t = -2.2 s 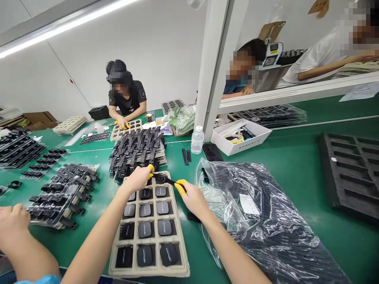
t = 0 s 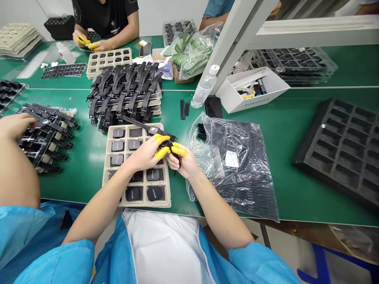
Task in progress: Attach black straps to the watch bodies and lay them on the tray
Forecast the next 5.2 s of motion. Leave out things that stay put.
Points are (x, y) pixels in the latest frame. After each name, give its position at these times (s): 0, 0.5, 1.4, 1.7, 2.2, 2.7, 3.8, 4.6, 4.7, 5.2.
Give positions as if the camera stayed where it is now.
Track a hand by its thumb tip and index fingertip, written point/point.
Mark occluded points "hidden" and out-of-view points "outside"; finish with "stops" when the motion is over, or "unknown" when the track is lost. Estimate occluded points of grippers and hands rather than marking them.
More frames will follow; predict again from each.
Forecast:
black smartwatch with strap: (168, 144) (131, 125) (169, 147) (169, 151) (145, 138) (135, 130) stops
black smartwatch with strap: (118, 133) (118, 133) (118, 133) (118, 133) hidden hidden (118, 134) (144, 137) (153, 138) (163, 150)
bunch of black straps: hidden hidden hidden hidden hidden (202, 130) (198, 141) (193, 148) stops
left hand: (165, 149)/(170, 140) (142, 122)/(137, 120) (165, 152)/(176, 140) (165, 153)/(175, 145) (138, 141)/(143, 142) (124, 124)/(128, 124) (117, 137)/(118, 138) (148, 142)/(148, 133) (156, 143)/(159, 134) (156, 152)/(172, 143)
right hand: (171, 146)/(173, 151) (175, 144)/(178, 148) (172, 148)/(175, 153) (169, 151)/(173, 155) (176, 146)/(174, 147) (203, 140)/(203, 128) (192, 158)/(186, 154) (196, 133)/(199, 131) (182, 138)/(188, 136) (164, 154)/(166, 157)

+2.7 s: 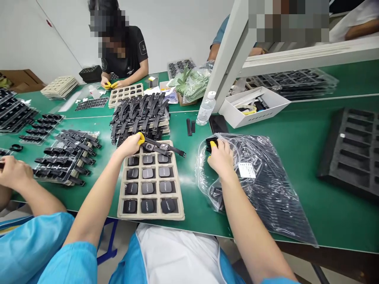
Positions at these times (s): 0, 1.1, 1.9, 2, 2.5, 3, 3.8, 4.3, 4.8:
black smartwatch with strap: hidden (133, 150) (155, 152) (162, 152) (172, 161) (174, 159) (168, 160) (176, 160) (180, 159)
clear plastic bag of black straps: (253, 180) (246, 179) (255, 182) stops
bunch of black straps: (211, 145) (205, 155) (204, 163) stops
left hand: (140, 142)/(143, 142) (134, 153)/(134, 154) (161, 155)/(161, 148) (168, 157)/(170, 149) (168, 165)/(182, 156) (172, 164)/(180, 154) (176, 164)/(174, 160) (173, 164)/(180, 155) (173, 164)/(183, 154)
right hand: (214, 155)/(212, 143) (203, 172)/(197, 168) (204, 148)/(207, 146) (191, 151)/(196, 150) (176, 166)/(177, 170) (179, 163)/(181, 168) (178, 161)/(178, 168) (177, 163)/(177, 166) (179, 161)/(182, 165)

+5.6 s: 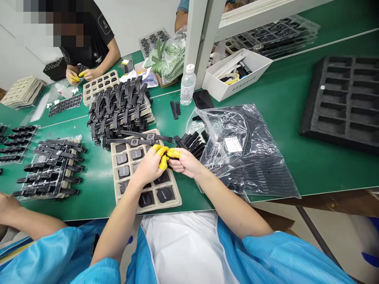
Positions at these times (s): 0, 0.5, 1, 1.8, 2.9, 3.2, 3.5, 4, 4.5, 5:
black smartwatch with strap: (165, 154) (166, 152) (164, 151) (119, 146) stops
black smartwatch with strap: hidden hidden hidden (152, 149) (154, 146) (163, 154) (165, 151) (165, 153) (129, 142) (167, 153)
left hand: (164, 158)/(169, 149) (163, 156)/(170, 145) (164, 156)/(167, 143) (113, 145)/(111, 145) (155, 149)/(158, 143) (157, 157)/(168, 146) (159, 156)/(167, 144) (162, 156)/(167, 147) (138, 137)/(135, 136) (161, 157)/(171, 145)
right hand: (166, 153)/(171, 156) (167, 152)/(171, 154) (165, 154)/(167, 154) (179, 147)/(182, 144) (165, 157)/(164, 158) (164, 157)/(166, 160) (167, 154)/(171, 157) (165, 153)/(170, 157) (167, 152)/(172, 155) (166, 155)/(171, 157)

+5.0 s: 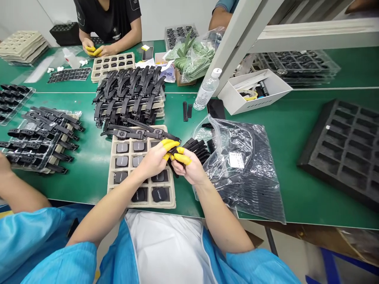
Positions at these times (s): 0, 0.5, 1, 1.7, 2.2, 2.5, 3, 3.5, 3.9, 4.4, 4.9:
black smartwatch with strap: (172, 151) (174, 153) (173, 155) (155, 146) stops
black smartwatch with strap: (139, 146) (139, 146) (139, 146) (139, 146) (139, 146) (139, 148) (158, 149) (166, 155) (167, 155) (162, 154) (145, 141)
left hand: (165, 154)/(179, 144) (170, 155)/(181, 146) (170, 156)/(178, 149) (138, 139)/(144, 140) (137, 152)/(136, 152) (139, 150)/(138, 150) (155, 149)/(158, 143) (158, 158)/(173, 150) (163, 159)/(172, 148) (164, 158)/(169, 146) (153, 139)/(152, 133)
right hand: (174, 153)/(177, 157) (175, 153)/(178, 158) (172, 153)/(176, 157) (173, 149)/(174, 149) (194, 144)/(200, 143) (199, 137)/(206, 136) (170, 157)/(168, 158) (169, 159)/(168, 163) (171, 155)/(172, 161) (170, 155)/(169, 157) (173, 153)/(175, 156)

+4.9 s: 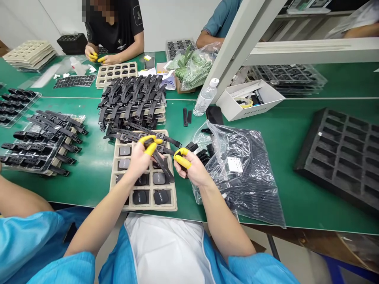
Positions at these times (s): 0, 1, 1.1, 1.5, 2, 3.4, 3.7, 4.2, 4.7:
black smartwatch with strap: (149, 144) (171, 160) (170, 160) (171, 162) (159, 153) (142, 150) stops
left hand: (156, 142)/(155, 137) (167, 164)/(175, 154) (167, 166)/(173, 157) (166, 166)/(171, 159) (149, 158)/(162, 147) (161, 189)/(160, 193) (161, 195)/(161, 204) (132, 165)/(135, 159) (124, 153)/(123, 153)
right hand: (175, 156)/(177, 158) (171, 158)/(174, 162) (170, 160)/(173, 163) (170, 160)/(174, 165) (168, 163)/(167, 162) (161, 186)/(166, 196) (161, 195)/(167, 206) (189, 156)/(189, 152) (192, 146)/(201, 146)

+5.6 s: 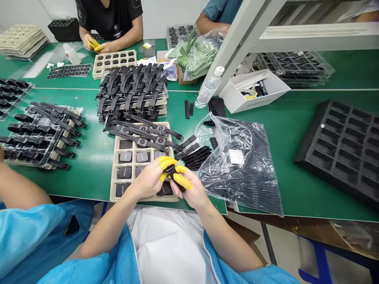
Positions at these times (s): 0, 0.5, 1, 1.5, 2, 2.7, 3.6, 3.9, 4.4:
black smartwatch with strap: (170, 170) (171, 171) (143, 157) (171, 175) (170, 176) (173, 176) (124, 149) (124, 143) (123, 144)
black watch strap: hidden hidden hidden hidden hidden hidden (189, 142) (189, 143) (209, 137)
left hand: (163, 172)/(179, 164) (169, 176)/(178, 165) (151, 156)/(151, 151) (166, 175)/(180, 164) (165, 175)/(179, 164) (175, 181)/(178, 169) (114, 148)/(120, 151) (117, 140)/(118, 139) (155, 161)/(155, 161)
right hand: (174, 173)/(173, 178) (175, 171)/(176, 177) (174, 177)/(174, 185) (171, 178)/(176, 186) (172, 175)/(178, 187) (175, 174)/(182, 187) (193, 142)/(198, 137) (189, 143)/(194, 139) (207, 134)/(212, 133)

